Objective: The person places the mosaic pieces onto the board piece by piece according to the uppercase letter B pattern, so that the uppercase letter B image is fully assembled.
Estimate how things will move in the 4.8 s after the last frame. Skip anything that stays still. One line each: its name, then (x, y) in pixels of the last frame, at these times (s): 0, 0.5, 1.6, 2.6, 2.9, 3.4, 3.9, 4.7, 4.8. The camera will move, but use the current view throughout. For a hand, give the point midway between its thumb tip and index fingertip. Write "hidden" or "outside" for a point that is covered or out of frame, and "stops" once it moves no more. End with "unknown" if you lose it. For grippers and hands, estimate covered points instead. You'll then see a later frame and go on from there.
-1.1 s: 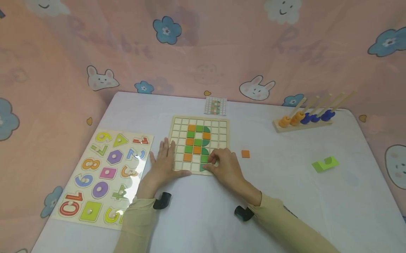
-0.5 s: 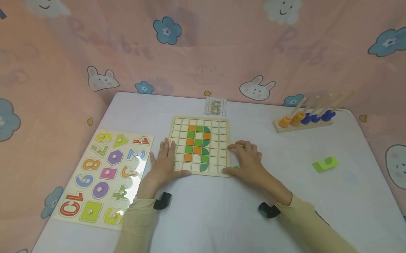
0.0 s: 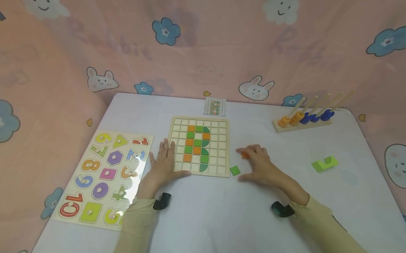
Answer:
orange square mosaic tile: (245, 155) (244, 163) (221, 158) (196, 167) stops
right hand: (242, 163) (247, 163) (224, 159) (200, 168) (199, 168) (200, 169) (218, 168) (242, 169) (242, 170)

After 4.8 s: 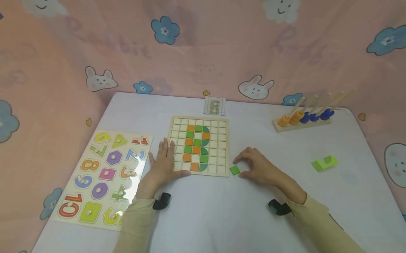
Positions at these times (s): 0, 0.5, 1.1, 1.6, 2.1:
green square mosaic tile: (235, 170) (231, 166) (201, 169) (189, 165) (186, 166)
right hand: (242, 169) (238, 166) (209, 170) (197, 167) (194, 168)

